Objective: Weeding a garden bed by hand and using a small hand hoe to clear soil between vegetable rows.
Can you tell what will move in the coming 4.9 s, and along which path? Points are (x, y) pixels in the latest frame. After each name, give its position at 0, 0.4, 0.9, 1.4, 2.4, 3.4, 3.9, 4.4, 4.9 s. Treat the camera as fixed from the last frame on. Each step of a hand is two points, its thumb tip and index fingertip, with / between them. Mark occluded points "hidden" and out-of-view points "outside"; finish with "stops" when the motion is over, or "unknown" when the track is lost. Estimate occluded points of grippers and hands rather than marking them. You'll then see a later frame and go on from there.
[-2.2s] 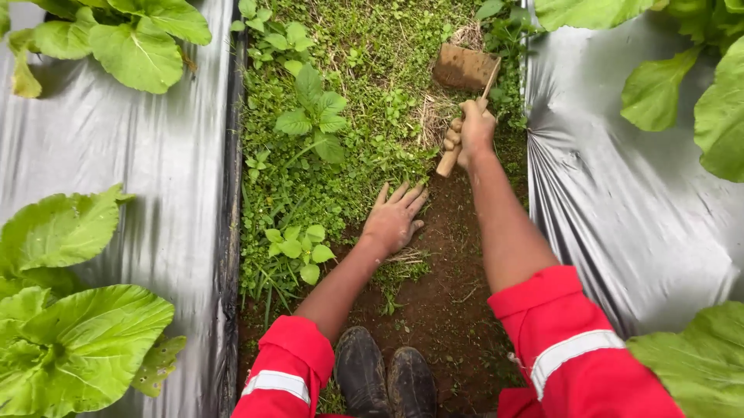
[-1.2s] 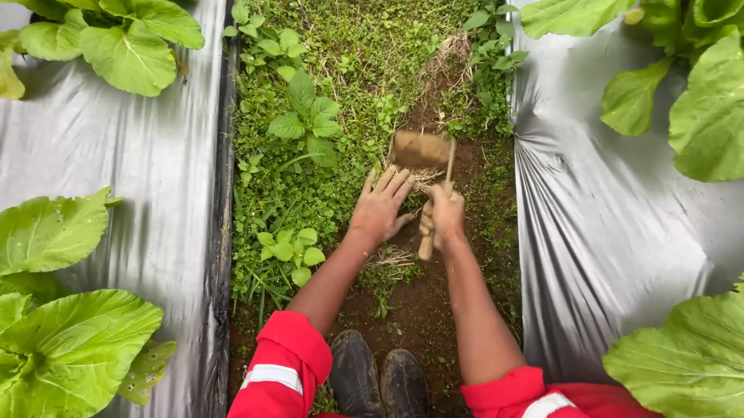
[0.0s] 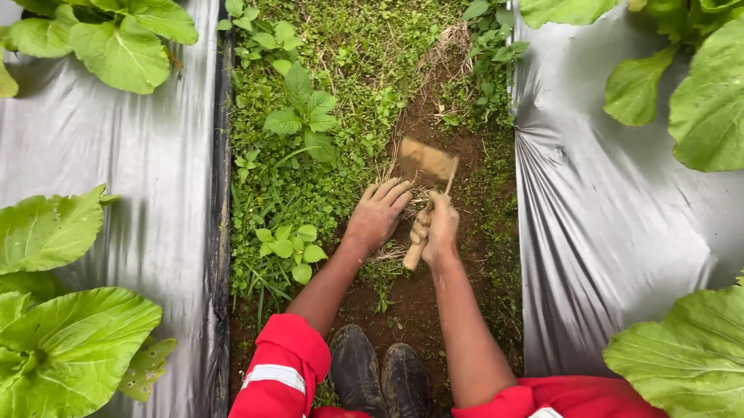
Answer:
small hand hoe with wooden handle: (430, 163) (452, 155) (452, 160) (432, 159) (418, 158) (454, 178) (453, 190) (458, 208) (442, 186)
clump of dry straw and weeds: (415, 200) (415, 202) (414, 203) (413, 203) (413, 204) (408, 224) (412, 229) (416, 229) (409, 226)
left hand: (399, 217)/(408, 196) (395, 211)/(412, 194) (400, 222)/(413, 194) (396, 223)/(414, 196) (401, 222)/(416, 194) (405, 247)/(412, 222) stops
right hand: (431, 194)/(431, 208) (449, 179)/(447, 192) (447, 181)/(445, 193) (436, 177)/(440, 190) (430, 173)/(438, 186) (455, 200)/(453, 211) (452, 211)/(453, 223) (444, 230)/(445, 240) (438, 210)/(439, 221)

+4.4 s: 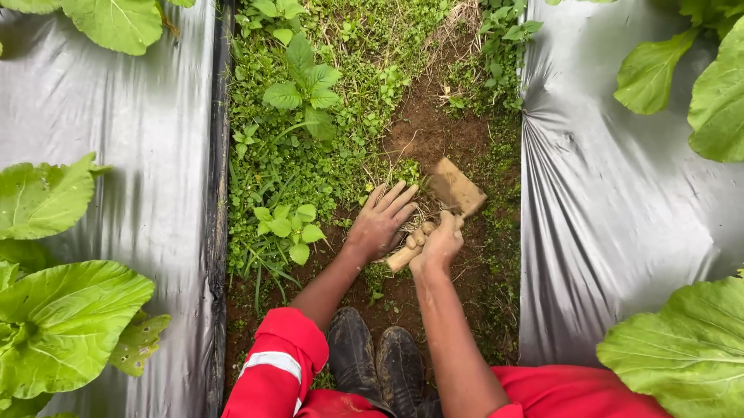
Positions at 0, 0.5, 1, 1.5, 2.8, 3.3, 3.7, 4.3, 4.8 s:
small hand hoe with wooden handle: (458, 190) (443, 168) (430, 151) (423, 152) (424, 191) (466, 192) (405, 203) (462, 197) (461, 196)
clump of dry straw and weeds: (415, 209) (409, 206) (411, 205) (412, 205) (406, 229) (392, 245) (385, 252) (404, 280) hidden
left hand: (402, 232)/(414, 206) (403, 230)/(414, 204) (402, 229)/(414, 204) (401, 229)/(415, 206) (402, 245)/(415, 224) (407, 298)/(411, 247) (389, 278)/(406, 226) (408, 296)/(415, 260) (416, 298)/(406, 227)
right hand: (443, 213)/(443, 223) (438, 192)/(439, 204) (437, 173)/(441, 184) (436, 170)/(441, 181) (432, 213)/(430, 230) (450, 218)/(445, 231) (408, 226)/(405, 237) (450, 221)/(447, 234) (447, 220)/(443, 231)

